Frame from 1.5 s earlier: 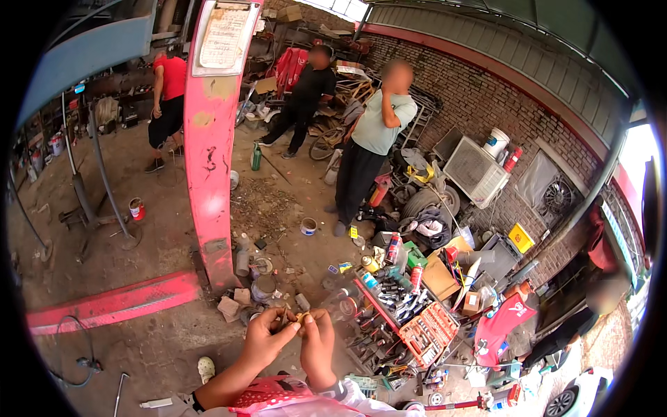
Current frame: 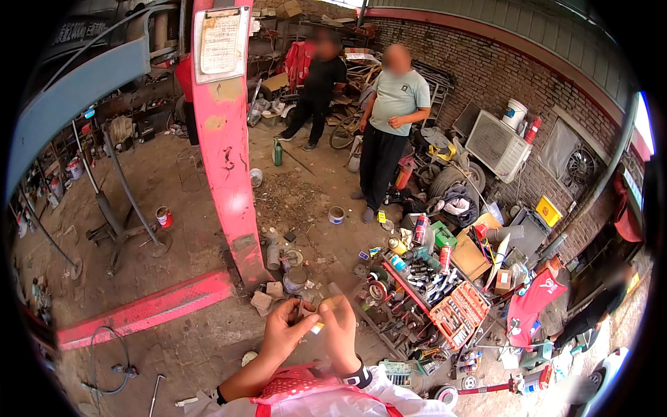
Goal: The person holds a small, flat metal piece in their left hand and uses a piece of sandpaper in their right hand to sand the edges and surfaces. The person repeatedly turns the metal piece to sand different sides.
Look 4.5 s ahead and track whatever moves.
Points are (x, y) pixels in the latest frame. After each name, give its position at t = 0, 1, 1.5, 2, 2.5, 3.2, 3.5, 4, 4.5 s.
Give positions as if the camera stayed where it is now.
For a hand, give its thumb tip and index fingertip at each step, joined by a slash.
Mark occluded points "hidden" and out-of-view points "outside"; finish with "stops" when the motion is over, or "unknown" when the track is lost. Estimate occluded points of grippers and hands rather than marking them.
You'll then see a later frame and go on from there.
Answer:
piece of tan sandpaper: (327, 304) (330, 310) (335, 310) (336, 309) (349, 297) (351, 290) (368, 285) (360, 299) (336, 292)
left hand: (315, 314)/(311, 310) (323, 322)/(317, 319) (329, 322)/(326, 322) (320, 311)/(322, 313) (309, 304)/(313, 304) (308, 301)/(311, 301) (284, 287)/(309, 290) (278, 285)/(308, 285) (283, 284)/(309, 274)
right hand: (323, 304)/(325, 305) (326, 311)/(328, 313) (336, 312)/(337, 312) (327, 314)/(333, 309) (338, 300)/(344, 293) (337, 294)/(346, 286) (383, 285)/(364, 282) (374, 300)/(354, 295) (347, 294)/(338, 296)

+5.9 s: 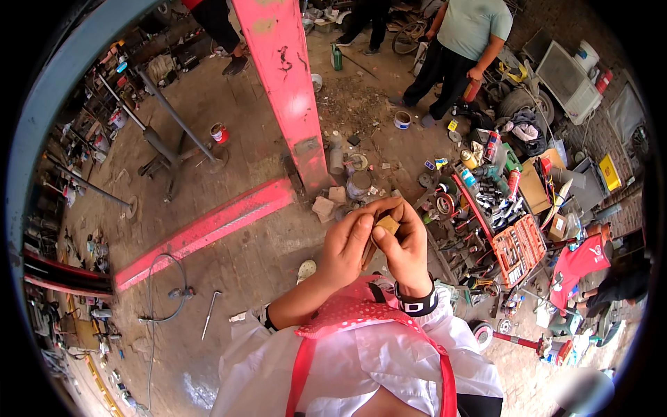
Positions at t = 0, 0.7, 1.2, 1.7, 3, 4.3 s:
small flat metal piece: (369, 248) (373, 249) (371, 246) (380, 247) (369, 237) (346, 237)
piece of tan sandpaper: (387, 225) (392, 240) (387, 242) (404, 226) (388, 226) (365, 207)
left hand: (366, 216)/(387, 201) (374, 219)/(398, 211) (371, 215)/(396, 205) (377, 223)/(398, 216) (366, 207)/(390, 198) (333, 212)/(354, 197)
right hand: (375, 230)/(386, 227) (380, 238)/(396, 239) (374, 243)/(392, 244) (386, 228)/(408, 232) (377, 224)/(394, 227) (353, 207)/(366, 211)

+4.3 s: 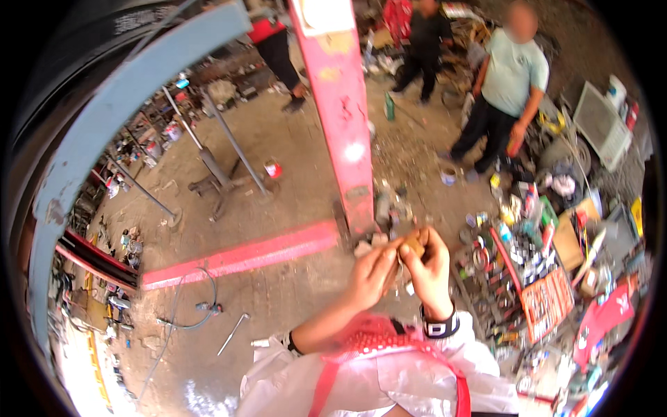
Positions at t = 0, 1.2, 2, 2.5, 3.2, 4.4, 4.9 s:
small flat metal piece: (393, 271) (397, 228) (417, 256) (424, 256) (416, 253) (403, 245) (394, 247)
piece of tan sandpaper: (413, 247) (418, 215) (434, 244) (438, 243) (435, 237) (440, 225) (411, 253)
left hand: (386, 248)/(404, 239) (397, 205)/(420, 207) (420, 228)/(438, 230) (427, 227)/(444, 226) (416, 228)/(433, 226) (399, 219)/(424, 218) (389, 214)/(411, 215)
right hand: (403, 246)/(413, 250) (418, 219)/(409, 211) (426, 245)/(428, 238) (431, 244)/(436, 242) (425, 237)/(430, 238) (440, 229)/(436, 234) (421, 248)/(424, 247)

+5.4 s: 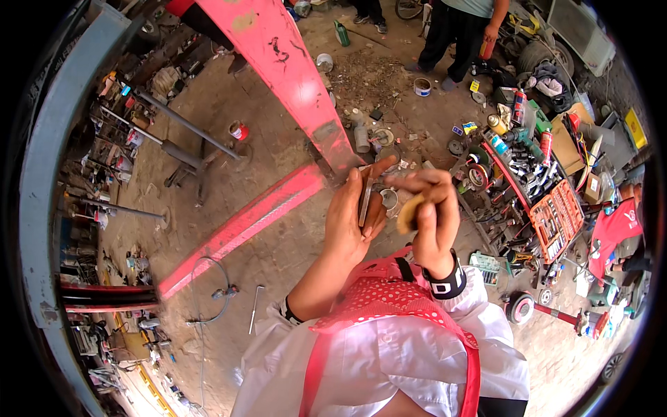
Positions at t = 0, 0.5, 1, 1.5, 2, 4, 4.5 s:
small flat metal piece: (366, 200) (374, 194) (371, 196) (403, 212) (423, 223) (409, 229) (355, 235)
piece of tan sandpaper: (410, 214) (401, 194) (430, 170) (415, 172) (441, 181) (472, 178) (411, 232)
left hand: (351, 169)/(391, 165) (356, 162)/(399, 159) (369, 168)/(393, 162) (404, 195)/(413, 194) (433, 223)/(435, 219) (405, 228)/(408, 220) (346, 237)/(359, 217)
right hand: (420, 203)/(417, 201) (420, 186)/(418, 185) (445, 166)/(433, 166) (423, 167)/(419, 174) (450, 179)/(448, 189) (483, 182)/(479, 188) (417, 203)/(405, 218)

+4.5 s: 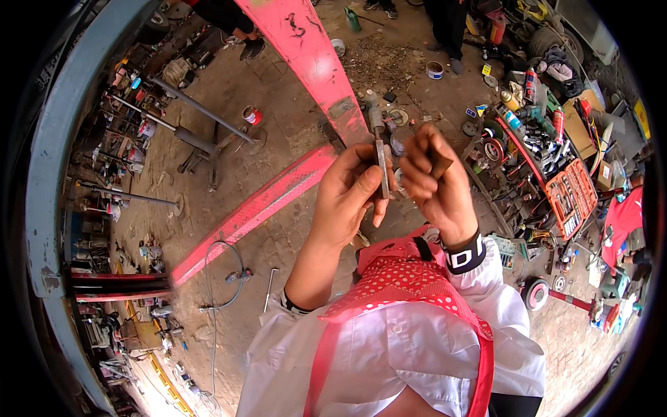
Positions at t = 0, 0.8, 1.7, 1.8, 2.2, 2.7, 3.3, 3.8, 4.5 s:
small flat metal piece: (382, 167) (339, 177) (371, 155) (369, 155) (373, 144) (378, 142) (392, 139) (397, 147) (378, 133)
piece of tan sandpaper: (439, 163) (375, 172) (386, 180) (387, 177) (391, 179) (390, 172) (401, 160) (404, 134) (390, 155)
left hand: (374, 165)/(385, 151) (321, 146)/(344, 133) (352, 137)/(371, 126) (353, 133)/(371, 124) (357, 120)/(376, 122) (365, 125)/(376, 123) (382, 127)/(388, 124) (384, 130)/(391, 128) (362, 137)/(373, 130)
right hand: (442, 131)/(431, 149) (383, 163)/(380, 175) (374, 168)/(392, 175) (376, 164)/(393, 171) (382, 165)/(399, 174) (380, 162)/(401, 171) (396, 154)/(417, 162) (398, 139)/(419, 150) (380, 145)/(400, 154)

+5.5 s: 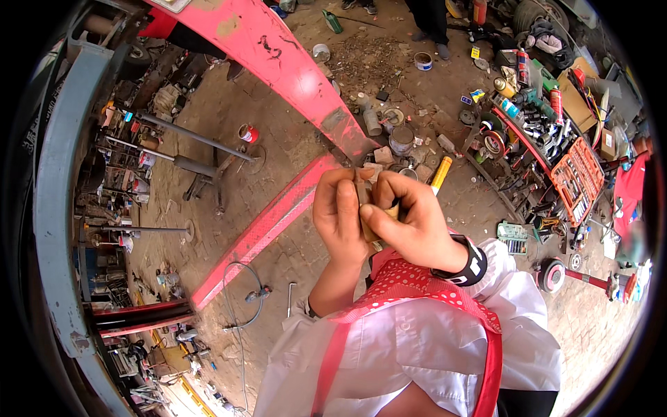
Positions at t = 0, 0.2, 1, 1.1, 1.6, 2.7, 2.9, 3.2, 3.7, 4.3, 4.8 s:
small flat metal piece: (363, 193) (364, 191) (366, 198) (365, 208) (362, 199) (365, 201) (366, 199) (361, 201) (359, 200) (358, 203) (374, 208)
piece of tan sandpaper: (379, 222) (379, 210) (381, 217) (383, 229) (376, 212) (416, 183) (415, 186) (414, 193) (408, 191) (384, 192) (428, 200)
left hand: (343, 185)/(357, 178) (345, 186)/(359, 179) (348, 195)/(358, 185) (346, 196)/(358, 187) (345, 196)/(358, 188) (343, 179)/(363, 174) (344, 176)/(365, 172) (339, 175)/(361, 171) (337, 177)/(358, 174) (335, 180)/(354, 174) (355, 179)/(370, 176)
right hand: (368, 204)/(391, 206) (370, 195)/(391, 198) (373, 205)/(398, 211) (373, 217)/(394, 220) (369, 202)/(390, 206) (412, 157)/(410, 182) (409, 158)/(409, 185) (407, 167)/(402, 186) (406, 175)/(396, 182) (391, 199)/(374, 186) (440, 202)/(416, 197)

